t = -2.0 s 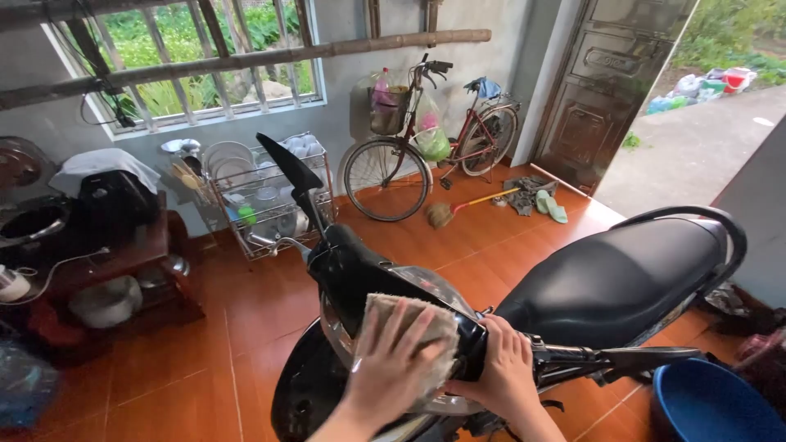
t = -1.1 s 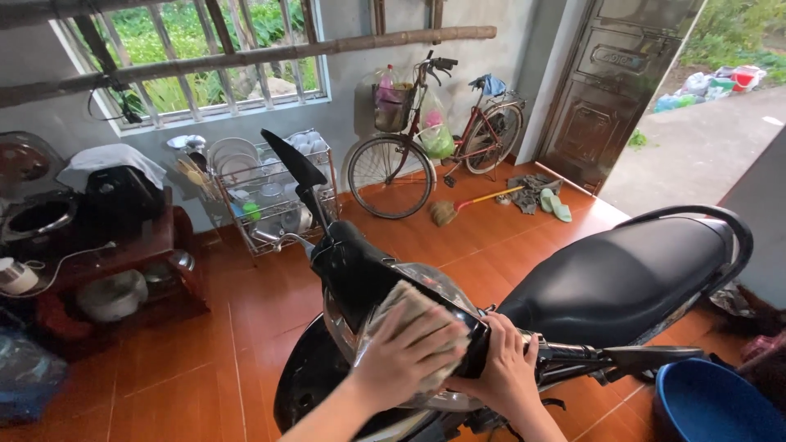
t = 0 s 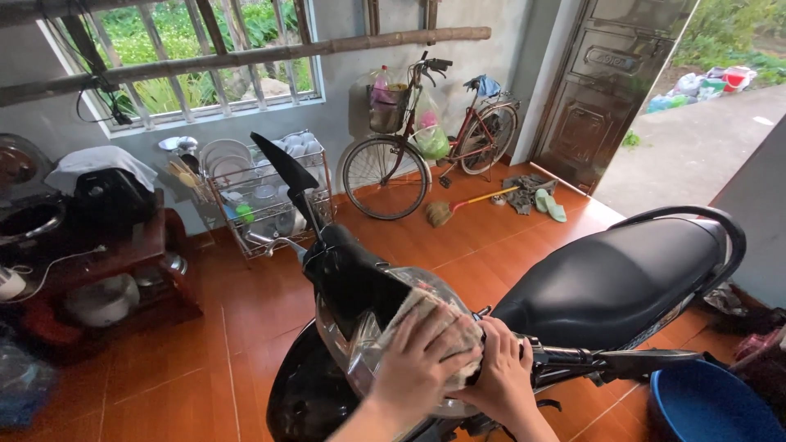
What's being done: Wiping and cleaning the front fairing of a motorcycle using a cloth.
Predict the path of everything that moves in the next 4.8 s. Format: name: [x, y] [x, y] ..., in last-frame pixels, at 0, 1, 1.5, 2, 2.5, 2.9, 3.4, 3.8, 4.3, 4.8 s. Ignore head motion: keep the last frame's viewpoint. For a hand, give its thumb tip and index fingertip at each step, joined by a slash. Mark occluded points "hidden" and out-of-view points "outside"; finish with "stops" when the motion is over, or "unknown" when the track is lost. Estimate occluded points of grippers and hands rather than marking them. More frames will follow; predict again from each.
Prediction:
beige cleaning cloth: [427, 334] [395, 326] [352, 263] [328, 263] [306, 308] [326, 378] [305, 339] [419, 328] [467, 335] [474, 337]
left hand: [452, 362]/[478, 351] [393, 334]/[418, 318] [367, 264]/[362, 247] [346, 264]/[344, 240] [311, 300]/[309, 296] [320, 356]/[347, 363] [313, 344]/[302, 326] [433, 349]/[455, 327] [511, 374]/[508, 335] [384, 298]/[382, 271]
right hand: [441, 391]/[479, 323] [434, 391]/[477, 324] [438, 391]/[478, 326] [441, 391]/[478, 327] [439, 396]/[478, 328] [437, 396]/[476, 327] [438, 395]/[478, 328] [439, 394]/[478, 327] [517, 337]/[508, 309] [456, 361]/[477, 312]

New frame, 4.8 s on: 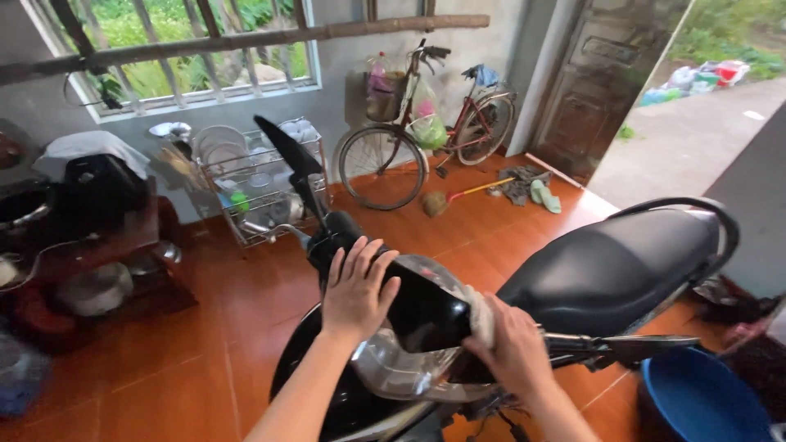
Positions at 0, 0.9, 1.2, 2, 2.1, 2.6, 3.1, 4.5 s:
beige cleaning cloth: [483, 319] [505, 318] [488, 369] [510, 330] [511, 364] [511, 340] [501, 305] [450, 308]
right hand: [465, 342]/[486, 295] [503, 337]/[504, 306] [458, 398]/[478, 355] [499, 337]/[514, 309] [488, 383]/[507, 348] [489, 357]/[510, 323] [501, 307]/[498, 323] [418, 301]/[431, 264]

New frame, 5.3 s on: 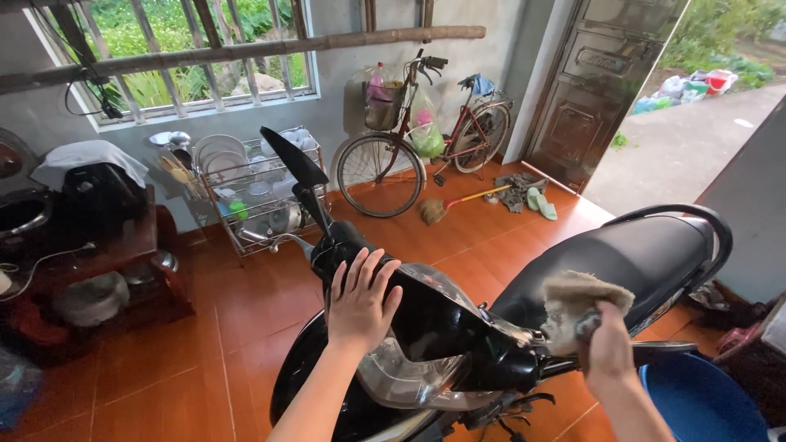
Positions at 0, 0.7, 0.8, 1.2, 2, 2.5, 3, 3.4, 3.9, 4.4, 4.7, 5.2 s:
beige cleaning cloth: [580, 309] [466, 318] [509, 345] [449, 316] [511, 349] [519, 337] [517, 333] [522, 336] [514, 352] [510, 345] [494, 362] [439, 327]
right hand: [601, 300]/[574, 294] [462, 342]/[469, 298] [503, 367]/[513, 328] [431, 345]/[443, 293] [504, 371]/[519, 323] [505, 313]/[511, 304] [506, 319]/[494, 320] [507, 318]/[499, 332] [495, 341]/[510, 316] [495, 340]/[512, 311] [470, 363]/[502, 335] [390, 369]/[412, 295]

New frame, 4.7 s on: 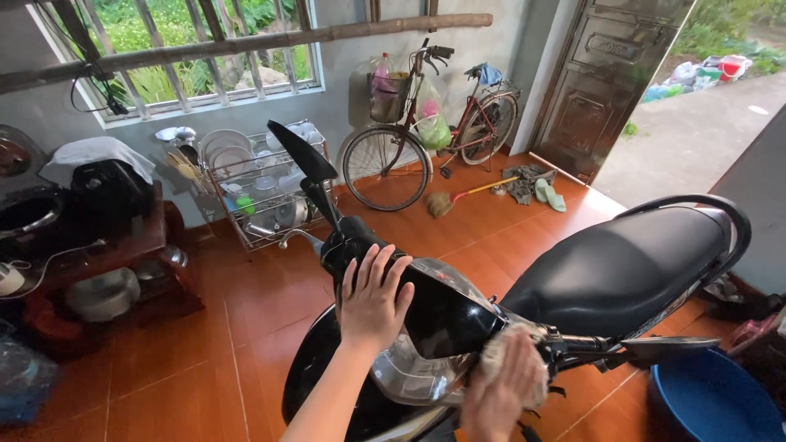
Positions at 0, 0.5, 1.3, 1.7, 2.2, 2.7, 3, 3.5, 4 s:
beige cleaning cloth: [511, 361] [455, 327] [447, 309] [445, 304] [465, 323] [425, 331] [460, 316] [435, 305] [366, 386]
left hand: [409, 285]/[408, 260] [403, 283]/[404, 259] [480, 353]/[479, 299] [478, 332]/[485, 301] [500, 362]/[512, 321] [452, 383]/[455, 320] [498, 350]/[504, 311] [465, 328]/[467, 293] [348, 333]/[376, 360]
right hand: [486, 362]/[518, 334] [406, 369]/[428, 294] [472, 396]/[506, 318] [468, 392]/[504, 315] [473, 396]/[508, 317] [469, 395]/[506, 318] [468, 398]/[505, 315] [468, 398]/[505, 318] [398, 363]/[399, 326]

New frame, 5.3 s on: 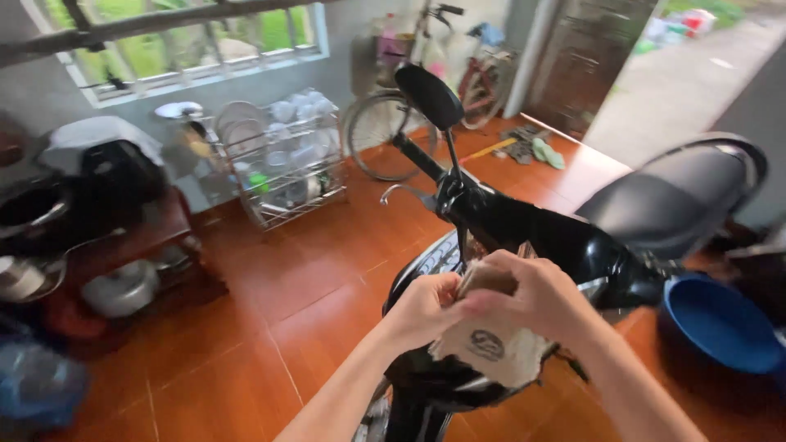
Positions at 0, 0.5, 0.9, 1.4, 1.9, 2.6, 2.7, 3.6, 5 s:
beige cleaning cloth: [494, 325] [417, 297] [406, 308] [403, 315] [390, 305] [369, 312] [378, 306] [415, 263] [433, 230]
left hand: [484, 303]/[463, 311] [390, 257]/[395, 251] [384, 300]/[391, 255] [381, 287]/[383, 244] [361, 274]/[361, 275] [361, 294]/[368, 283] [372, 286]/[385, 275] [408, 296]/[422, 266] [420, 251]/[431, 238]
right hand: [469, 299]/[478, 275] [461, 279]/[455, 261] [419, 311]/[460, 289] [446, 335]/[438, 304] [448, 322]/[437, 303] [395, 324]/[405, 318] [398, 320]/[410, 314] [469, 302]/[501, 297] [467, 304]/[500, 301]

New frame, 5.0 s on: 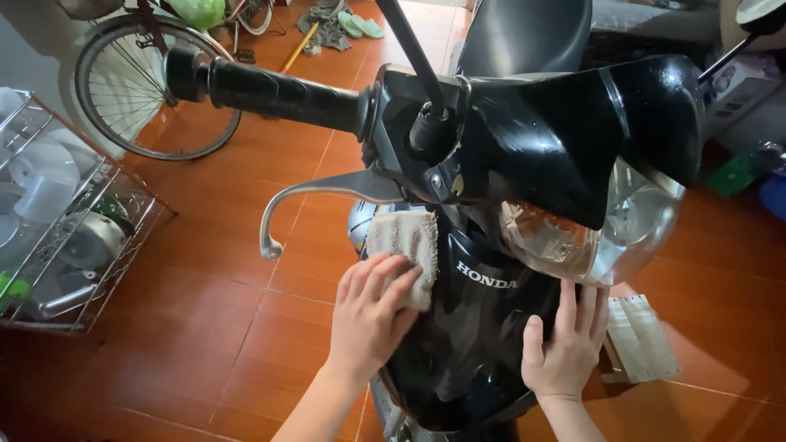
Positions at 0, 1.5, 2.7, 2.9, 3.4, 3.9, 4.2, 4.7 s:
beige cleaning cloth: [403, 255] [405, 252] [403, 240] [410, 239] [346, 297] [406, 275] [410, 264] [400, 301]
left hand: [410, 299]/[417, 271] [445, 283]/[428, 237] [431, 252]/[420, 212] [433, 257]/[431, 224] [339, 260]/[353, 264] [402, 297]/[352, 270] [439, 313]/[429, 261] [437, 347]/[423, 298]

